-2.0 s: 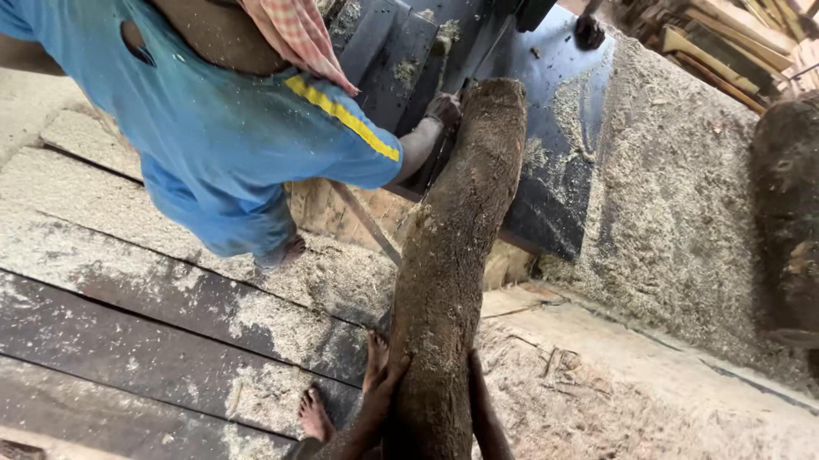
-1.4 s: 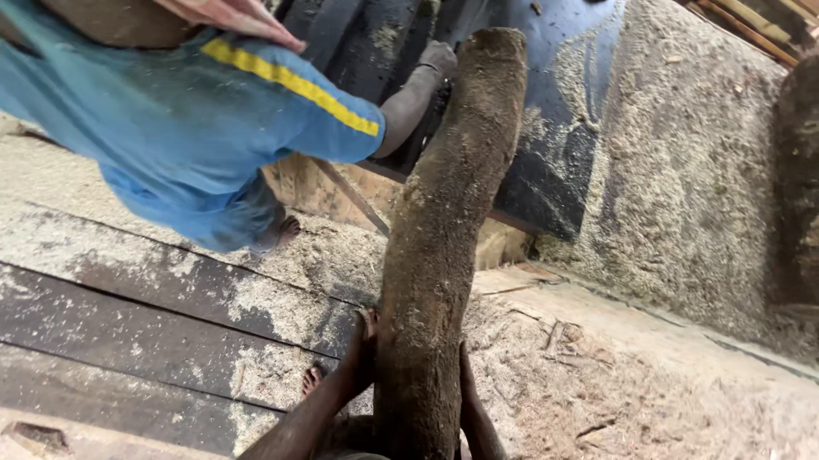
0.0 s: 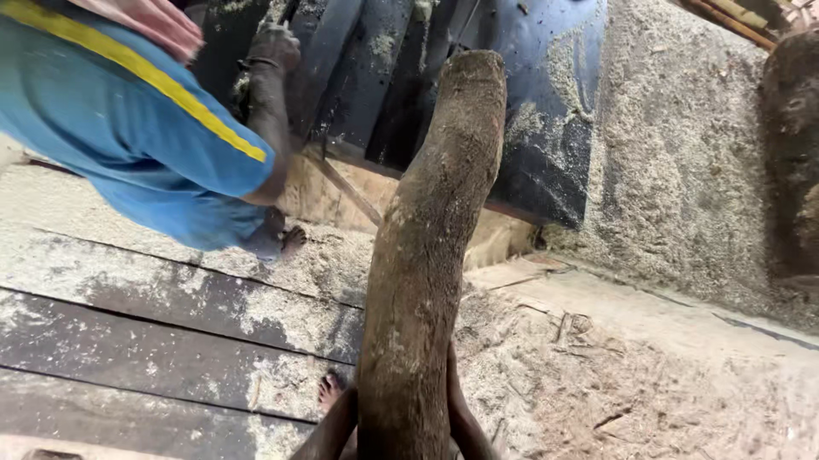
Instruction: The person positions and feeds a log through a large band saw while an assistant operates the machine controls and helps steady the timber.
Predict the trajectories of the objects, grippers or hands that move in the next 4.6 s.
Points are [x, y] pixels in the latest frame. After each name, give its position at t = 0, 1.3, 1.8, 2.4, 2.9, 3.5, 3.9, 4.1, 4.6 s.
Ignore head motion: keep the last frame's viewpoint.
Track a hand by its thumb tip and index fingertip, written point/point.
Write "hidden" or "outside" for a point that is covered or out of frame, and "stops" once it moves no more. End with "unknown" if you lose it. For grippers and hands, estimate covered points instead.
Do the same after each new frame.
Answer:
large curved log: [425, 249] [427, 213] [428, 204] [435, 183] [440, 154] [445, 120] [452, 100] [456, 82] [463, 45]
left hand: [368, 335]/[395, 347] [375, 308]/[404, 318] [383, 333]/[385, 330] [409, 300]/[399, 297] [416, 268]/[401, 269] [427, 208]/[412, 220] [442, 192]/[408, 197] [446, 171]/[417, 180] [458, 136]/[418, 139]
right hand: [457, 348]/[431, 353] [465, 313]/[452, 312] [436, 362]/[466, 327] [428, 335]/[461, 296] [437, 307]/[475, 278] [446, 249]/[477, 226] [450, 222]/[475, 201] [456, 200]/[478, 181] [460, 163]/[481, 141]

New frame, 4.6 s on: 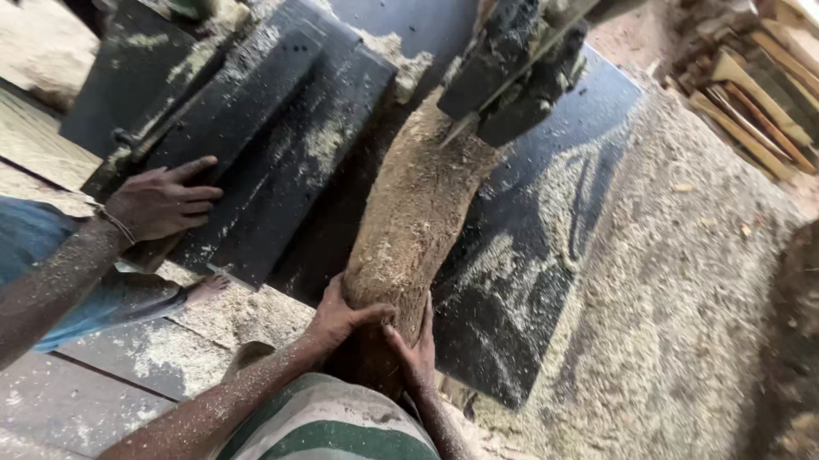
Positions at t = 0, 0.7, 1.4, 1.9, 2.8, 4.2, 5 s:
large curved log: [433, 172] [443, 146] [445, 150] [454, 131] [460, 114] [580, 72] [576, 160]
left hand: [387, 306]/[350, 269] [432, 236]/[378, 214] [419, 280]/[429, 301] [436, 246]/[431, 266] [466, 193]/[460, 223] [301, 345]/[290, 345] [238, 415]/[225, 409]
right hand: [384, 333]/[428, 292] [429, 253]/[457, 228] [438, 266]/[465, 262] [455, 233]/[474, 231] [481, 181]/[494, 187] [517, 240]/[524, 232] [509, 253]/[545, 241]

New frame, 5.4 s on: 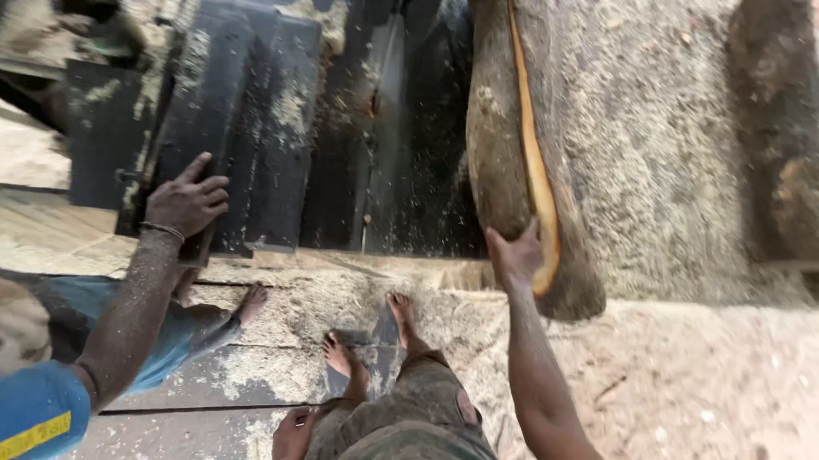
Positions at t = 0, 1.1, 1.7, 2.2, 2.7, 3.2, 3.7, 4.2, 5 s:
narrow bark-covered slab: [496, 141] [379, 332] [378, 230] [383, 155] [381, 142] [383, 141] [382, 111] [378, 101] [395, 46]
dark wooden spacer strip: [218, 134] [218, 134] [218, 134] [218, 134] [218, 134] [218, 134] [218, 134] [218, 134] [268, 168]
left hand: [323, 400]/[310, 401] outside [381, 395]/[364, 376] [386, 282]/[358, 287] [391, 290]/[350, 266] [388, 287]/[378, 290] [385, 250]/[371, 274] [342, 289]/[335, 298] [308, 287]/[299, 292]
right hand: [488, 234]/[537, 218] [383, 454]/[414, 409] [382, 345]/[414, 309] [388, 229]/[416, 209] [385, 224]/[413, 203] [393, 222]/[415, 203] [395, 184]/[415, 167] [398, 136]/[414, 118] [368, 222]/[364, 217]

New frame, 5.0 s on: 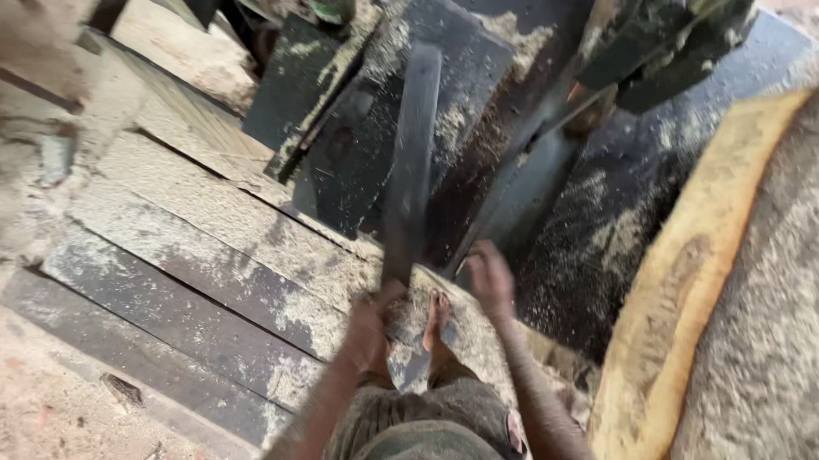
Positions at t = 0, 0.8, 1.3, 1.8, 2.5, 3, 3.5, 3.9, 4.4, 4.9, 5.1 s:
large curved log: [691, 262] [691, 262] [691, 262] [691, 262] [691, 262] [691, 262] [691, 262] [691, 262] [624, 284] [571, 253] [555, 255]
narrow bark-covered slab: [589, 102] [589, 102] [524, 276] [427, 330] [533, 207] [556, 157] [612, 141] [612, 141] hidden hidden hidden
dark wooden spacer strip: [409, 172] [452, 173] stops
left hand: [391, 290]/[380, 286] [409, 319]/[406, 323] [427, 390]/[429, 385] [335, 429]/[324, 432] [411, 317]/[422, 277] [447, 252]/[467, 208] [476, 281]/[466, 232] [504, 344]/[495, 303] outside/[563, 456] [478, 364]/[482, 379] [455, 351]/[469, 359]
right hand: [473, 258]/[470, 250] [501, 221]/[499, 216] [463, 310]/[520, 308] [370, 369]/[427, 359] [441, 261]/[489, 227] [468, 232]/[512, 189] [498, 378]/[511, 364] outside [627, 453]/[590, 431] [577, 434]/[547, 423] [545, 393]/[522, 393]

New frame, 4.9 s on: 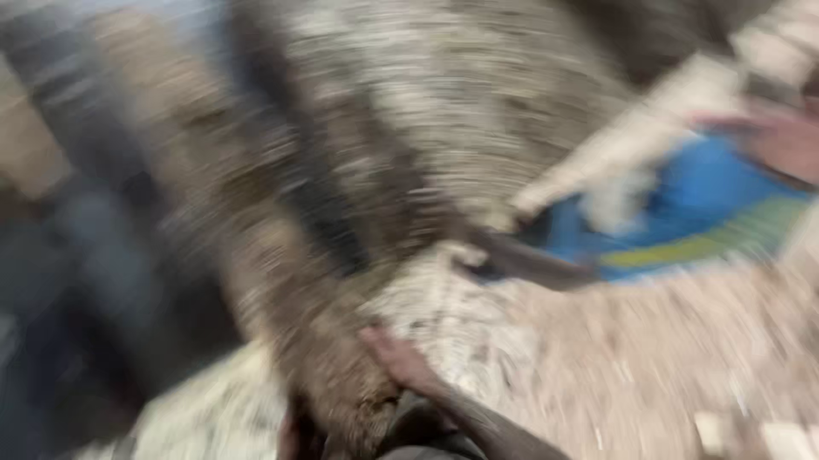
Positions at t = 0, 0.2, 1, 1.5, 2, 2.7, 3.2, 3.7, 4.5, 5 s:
large curved log: [250, 236] [230, 262] [194, 343] outside [219, 442] [167, 382] [128, 340] [87, 292] [30, 259] outside
left hand: [289, 388]/[320, 380] [251, 414]/[285, 391] outside/[255, 445] outside outside outside outside [204, 429]/[154, 438] [139, 328]/[100, 337] [91, 373]/[92, 357]
right hand: [373, 337]/[378, 342] [335, 342]/[350, 348] [254, 397]/[252, 383] outside outside [267, 450]/[295, 401] [253, 389]/[283, 359] [248, 333]/[254, 315] [124, 257]/[150, 241] [157, 315]/[184, 274]

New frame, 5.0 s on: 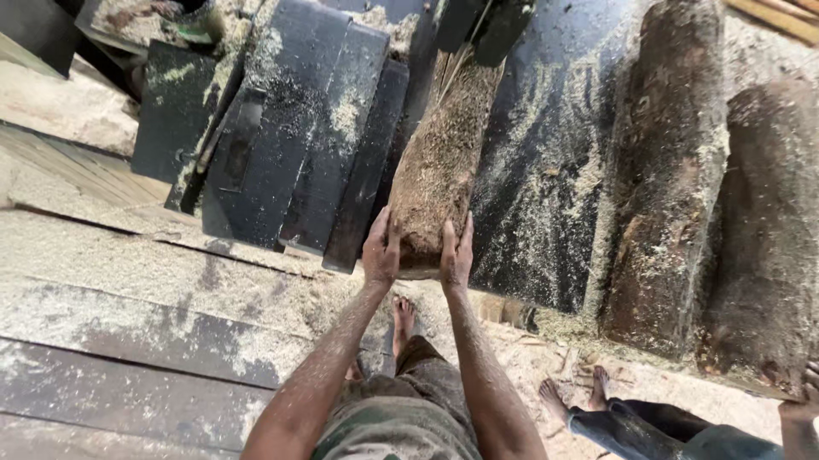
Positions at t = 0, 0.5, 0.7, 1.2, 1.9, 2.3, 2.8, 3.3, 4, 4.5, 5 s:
large curved log: [450, 128] [454, 113] [459, 102] [459, 82] [449, 90] [469, 81] [469, 81] [469, 81] [470, 194] [431, 316] [371, 331]
dark wooden spacer strip: [366, 166] [366, 166] [366, 166] [366, 166] [366, 166] [362, 174] [346, 214] [362, 171] stops
left hand: [395, 217]/[387, 204] [385, 212]/[385, 203] [391, 191]/[390, 183] [403, 132]/[403, 129] [379, 253]/[380, 246] [336, 261]/[341, 273] [329, 324]/[289, 319] [348, 307]/[309, 299] [383, 320]/[379, 321] [338, 425]/[341, 431] outside
right hand: [452, 220]/[475, 208] [464, 229]/[471, 207] [468, 210]/[473, 189] [482, 142]/[487, 124] [495, 84]/[505, 91] [529, 45]/[531, 54] [337, 227]/[361, 210] [400, 227]/[398, 222] [414, 322]/[477, 289] [463, 319]/[463, 299] [390, 353]/[393, 333]

